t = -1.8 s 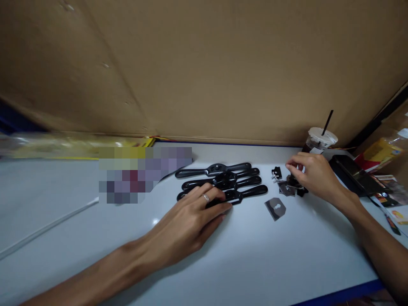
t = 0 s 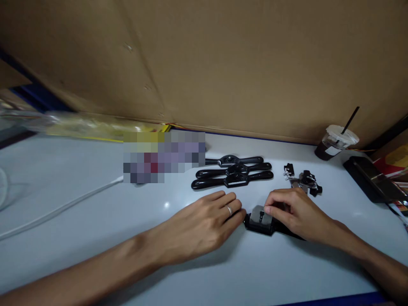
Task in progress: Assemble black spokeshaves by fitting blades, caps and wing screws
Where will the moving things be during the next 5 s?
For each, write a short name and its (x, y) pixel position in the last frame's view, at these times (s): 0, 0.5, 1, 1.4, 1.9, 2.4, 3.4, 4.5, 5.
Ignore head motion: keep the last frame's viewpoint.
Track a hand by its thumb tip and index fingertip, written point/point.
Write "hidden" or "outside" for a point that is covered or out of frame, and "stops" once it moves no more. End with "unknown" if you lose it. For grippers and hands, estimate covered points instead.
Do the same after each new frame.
black blade cap: (289, 169) (289, 169) (289, 169) (289, 169) (289, 169) (289, 169) (291, 169) (257, 223) (260, 224)
left hand: (237, 217)/(243, 217) (237, 219)/(243, 220) (238, 220)/(239, 224) (237, 220)/(241, 223) (238, 220)/(239, 222) (236, 220)/(241, 223) (236, 220)/(239, 225) (237, 221)/(238, 225) (234, 218)/(242, 223)
right hand: (266, 209)/(270, 219) (265, 211)/(269, 222) (265, 213)/(267, 220) (265, 209)/(268, 218) (300, 162)/(298, 171) (311, 167)/(308, 170) (294, 172)/(285, 164) (262, 218)/(267, 227) (320, 160)/(319, 167)

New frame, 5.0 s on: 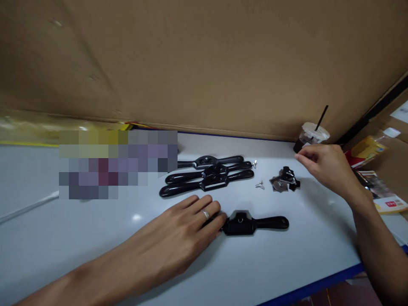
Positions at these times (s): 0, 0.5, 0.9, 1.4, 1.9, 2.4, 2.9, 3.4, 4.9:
silver wing screw: hidden (290, 175) (260, 187) (239, 216) (239, 214) (243, 215) stops
right hand: (297, 156)/(297, 162) (292, 174)/(292, 175) (264, 188)/(268, 193) (242, 215)/(242, 226) (240, 212)/(240, 222) (241, 213)/(243, 219) (244, 207)/(250, 223) (244, 212)/(235, 219) (245, 211)/(252, 224)

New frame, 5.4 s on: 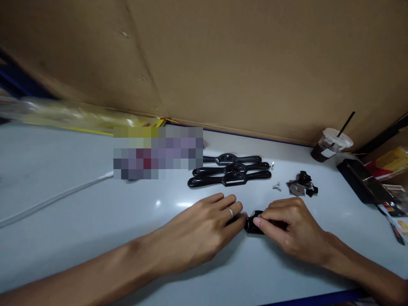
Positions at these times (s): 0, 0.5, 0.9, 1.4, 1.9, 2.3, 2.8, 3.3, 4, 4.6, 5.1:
right hand: (256, 217)/(275, 240) (258, 213)/(282, 233) (261, 206)/(279, 227) (258, 210)/(263, 229) (256, 216)/(262, 235) (262, 209)/(273, 231) (263, 205)/(285, 229) (262, 205)/(272, 229) (261, 209)/(287, 230) (265, 202)/(291, 225) (260, 212)/(282, 235)

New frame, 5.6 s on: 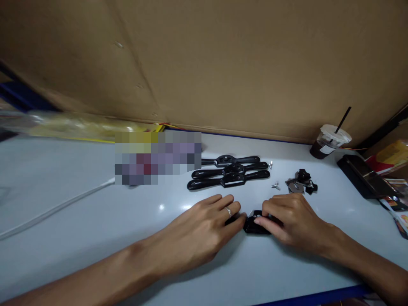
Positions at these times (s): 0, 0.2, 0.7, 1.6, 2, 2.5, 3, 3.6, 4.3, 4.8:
left hand: (232, 219)/(241, 224) (229, 220)/(241, 224) (233, 223)/(247, 213) (236, 225)/(250, 219) (238, 224)/(249, 217) (235, 226)/(240, 228) (237, 226)/(241, 227) (237, 226)/(250, 216) (240, 225)/(242, 228) (240, 224)/(239, 231)
right hand: (257, 217)/(267, 227) (261, 206)/(286, 223) (274, 223)/(271, 216) (271, 226)/(265, 227) (275, 227)/(269, 224) (286, 225)/(275, 232) (282, 223)/(274, 230) (281, 223)/(270, 226) (255, 217)/(263, 223) (260, 214)/(262, 225)

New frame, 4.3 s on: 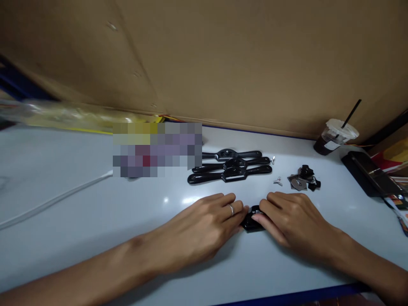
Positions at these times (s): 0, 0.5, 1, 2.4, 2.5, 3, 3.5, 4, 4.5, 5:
black spokeshave body: (255, 220) (251, 221) (251, 221) (297, 151) (302, 150) (297, 155) (297, 151) stops
black blade cap: (254, 219) (252, 221) (251, 220) (296, 150) (301, 149) (297, 154) stops
silver wing screw: (256, 212) (252, 208) (252, 208) (297, 148) (303, 146) (298, 151) hidden hidden hidden hidden
black spokeshave body: (235, 174) (235, 174) (235, 174) (235, 174) (235, 174) (237, 173) (238, 179) (248, 200) (252, 199) (252, 204)
left hand: (241, 220)/(242, 222) (241, 219)/(240, 226) (240, 218)/(240, 225) (226, 189)/(241, 172) (229, 192)/(241, 178) (228, 190)/(239, 179) (229, 193)/(242, 192) (228, 205)/(244, 207) (234, 202)/(243, 196) (229, 199)/(248, 196)
right hand: (256, 212)/(264, 218) (261, 209)/(263, 221) (258, 203)/(263, 218) (309, 162)/(306, 160) (312, 159)/(310, 157) (308, 161)/(304, 161) (288, 162)/(276, 155) (286, 166)/(280, 165) (289, 166)/(284, 168) (288, 168)/(281, 169)

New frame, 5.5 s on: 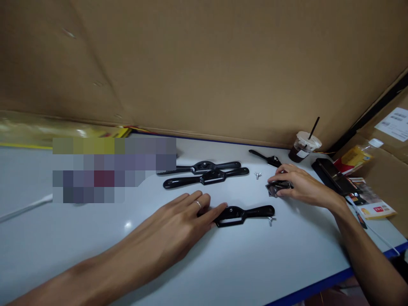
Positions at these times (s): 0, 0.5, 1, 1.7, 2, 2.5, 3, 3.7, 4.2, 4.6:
grey slotted blade: (275, 187) (276, 188) (276, 183) (232, 202) (232, 202) (231, 212) stops
silver wing screw: (271, 220) (271, 220) (271, 220) (271, 220) (271, 220) (271, 220) (271, 220) (269, 232) (263, 182) (263, 182)
left hand: (204, 213)/(227, 207) (203, 214)/(226, 206) (214, 217)/(218, 216) (208, 218)/(211, 222) (208, 218)/(214, 218) (206, 218)/(205, 229) (213, 219)/(211, 223) (212, 220)/(213, 222) (211, 221)/(214, 221) (208, 219)/(209, 226)
right hand: (278, 193)/(267, 184) (279, 197)/(269, 189) (273, 188)/(273, 184) (237, 197)/(239, 198) (239, 195)/(238, 200) (237, 204)/(235, 210) (258, 183)/(255, 190) (272, 228)/(273, 229) (276, 171)/(274, 169) (272, 167)/(275, 170)

